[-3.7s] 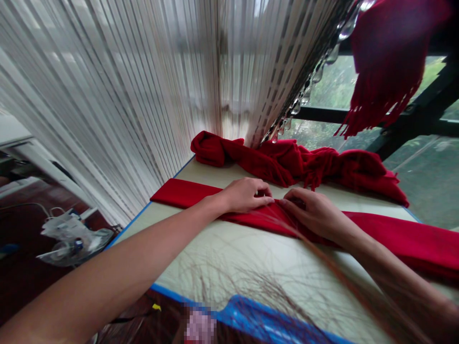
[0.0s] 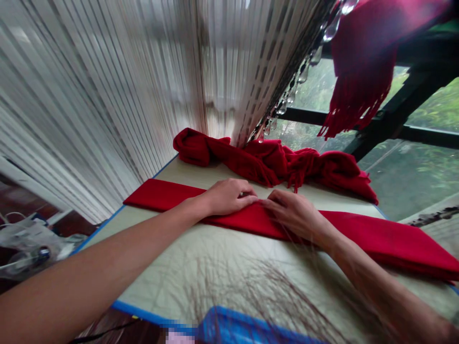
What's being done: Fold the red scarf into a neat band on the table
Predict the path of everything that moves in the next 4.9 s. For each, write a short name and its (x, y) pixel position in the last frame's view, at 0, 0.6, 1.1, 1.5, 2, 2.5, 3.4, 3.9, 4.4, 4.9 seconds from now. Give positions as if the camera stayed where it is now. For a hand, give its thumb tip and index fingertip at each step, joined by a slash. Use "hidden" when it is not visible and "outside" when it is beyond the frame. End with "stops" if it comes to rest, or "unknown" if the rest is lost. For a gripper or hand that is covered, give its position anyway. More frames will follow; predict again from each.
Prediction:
right hand: (265, 201)/(272, 210) (265, 201)/(270, 207) (264, 201)/(270, 208) (265, 200)/(268, 208) (265, 200)/(262, 197) (260, 203)/(256, 194) (262, 204)/(262, 203) (263, 201)/(264, 204) (262, 201)/(268, 207) (267, 195)/(279, 207)

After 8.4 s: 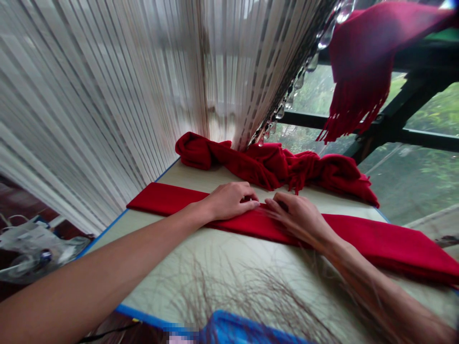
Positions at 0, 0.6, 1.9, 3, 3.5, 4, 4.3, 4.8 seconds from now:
left hand: (259, 205)/(258, 204) (258, 205)/(258, 204) (252, 204)/(252, 194) unknown
right hand: (266, 201)/(279, 212) (264, 203)/(276, 213) (249, 221)/(250, 192) (248, 221)/(247, 198) stops

